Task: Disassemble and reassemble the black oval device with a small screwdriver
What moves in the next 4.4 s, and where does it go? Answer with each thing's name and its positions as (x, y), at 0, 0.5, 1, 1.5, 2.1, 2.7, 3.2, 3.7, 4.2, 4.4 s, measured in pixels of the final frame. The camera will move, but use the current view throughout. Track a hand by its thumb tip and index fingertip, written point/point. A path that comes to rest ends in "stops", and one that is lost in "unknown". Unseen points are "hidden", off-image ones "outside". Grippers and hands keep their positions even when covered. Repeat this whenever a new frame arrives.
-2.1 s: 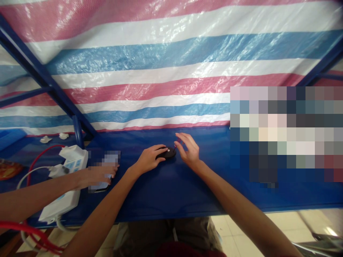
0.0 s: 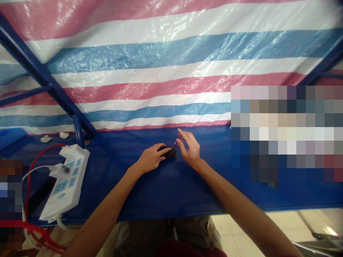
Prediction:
small red screwdriver: (177, 142) (183, 141) (181, 152) hidden hidden hidden hidden hidden hidden hidden
left hand: (164, 156)/(171, 148) (163, 156)/(174, 150) (161, 161)/(169, 149) (161, 150)/(163, 145) (161, 151)/(162, 149) stops
right hand: (180, 141)/(179, 130) (187, 134)/(187, 123) (179, 143)/(179, 139) (168, 153)/(167, 144) (167, 154)/(167, 147) stops

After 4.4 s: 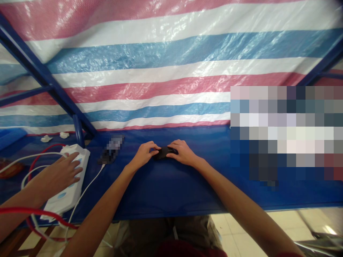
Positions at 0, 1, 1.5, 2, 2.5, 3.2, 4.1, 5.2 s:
small red screwdriver: hidden hidden hidden hidden hidden (182, 151) (176, 142) (175, 143)
left hand: (158, 151)/(161, 150) (159, 150)/(161, 150) (159, 154)/(161, 150) (163, 158)/(162, 149) (165, 157)/(165, 144) (165, 156)/(168, 148) stops
right hand: (167, 155)/(167, 148) (167, 155)/(167, 148) (167, 155)/(167, 148) (167, 157)/(167, 147) (168, 152)/(166, 146) (180, 144)/(179, 138) (178, 140)/(177, 133) (178, 140)/(176, 131)

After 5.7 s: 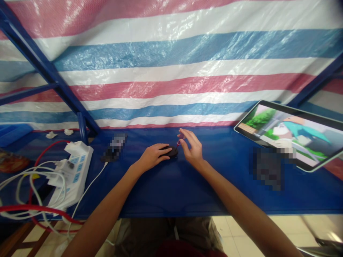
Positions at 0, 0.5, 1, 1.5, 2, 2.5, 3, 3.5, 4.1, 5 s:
small red screwdriver: (179, 141) (179, 142) (180, 142) (180, 142) (180, 142) (179, 142) (179, 142) (179, 142) (180, 140) (184, 156)
right hand: (183, 140)/(180, 130) (183, 140)/(180, 130) (183, 140)/(181, 129) (183, 140)/(181, 130) (183, 140)/(182, 130) (182, 140)/(181, 131) (182, 140)/(181, 130) (182, 141)/(181, 131) (181, 140)/(182, 128) (182, 144)/(182, 142)

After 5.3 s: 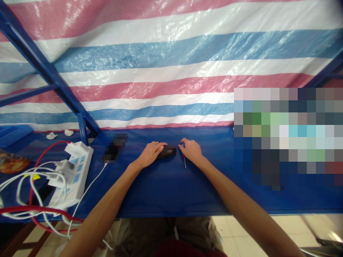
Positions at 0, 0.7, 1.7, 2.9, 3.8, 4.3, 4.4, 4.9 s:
small red screwdriver: (184, 157) hidden hidden (186, 165) stops
small green and orange circuit board: hidden hidden hidden (166, 157) (167, 146) stops
left hand: (163, 147)/(167, 145) (163, 162)/(166, 145) (163, 161)/(166, 145) (161, 147)/(159, 140) (163, 149)/(164, 143) stops
right hand: (180, 145)/(182, 144) (167, 159)/(165, 148) (168, 156)/(167, 146) (175, 147)/(170, 141) (170, 150)/(168, 143) (172, 147)/(169, 144) (171, 148)/(169, 148) (171, 146)/(175, 154)

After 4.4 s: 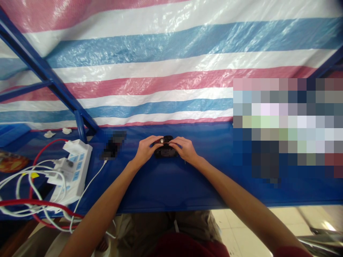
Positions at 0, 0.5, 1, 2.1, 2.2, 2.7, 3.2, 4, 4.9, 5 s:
small green and orange circuit board: (166, 143) (166, 143) (166, 142) (166, 143) (167, 143) (166, 144) (165, 151) stops
left hand: (163, 144)/(164, 138) (163, 144)/(163, 139) (165, 147)/(165, 137) (164, 146)/(163, 147) (162, 144)/(164, 146) (163, 147)/(163, 142) (162, 154)/(160, 150) (153, 142)/(157, 138) (163, 146)/(161, 131) (162, 148)/(161, 133)
right hand: (171, 144)/(168, 144) (170, 143)/(175, 150) (171, 141)/(171, 147) (172, 143)/(170, 145) (172, 142)/(172, 146) (171, 142)/(176, 151) (174, 139)/(174, 146) (175, 144)/(170, 142) (177, 135)/(177, 137) (177, 135)/(177, 138)

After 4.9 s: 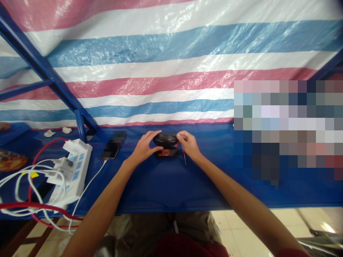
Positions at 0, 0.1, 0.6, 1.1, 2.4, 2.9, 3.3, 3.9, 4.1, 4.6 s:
black mouse top shell: (166, 140) (166, 141) (167, 144) (167, 147) stops
left hand: (163, 147)/(161, 131) (162, 148)/(161, 134) (164, 152)/(164, 138) (163, 158)/(165, 138) stops
right hand: (177, 135)/(177, 138) (177, 135)/(177, 138) (170, 147)/(170, 136) (170, 152)/(167, 139) (169, 155)/(165, 144) stops

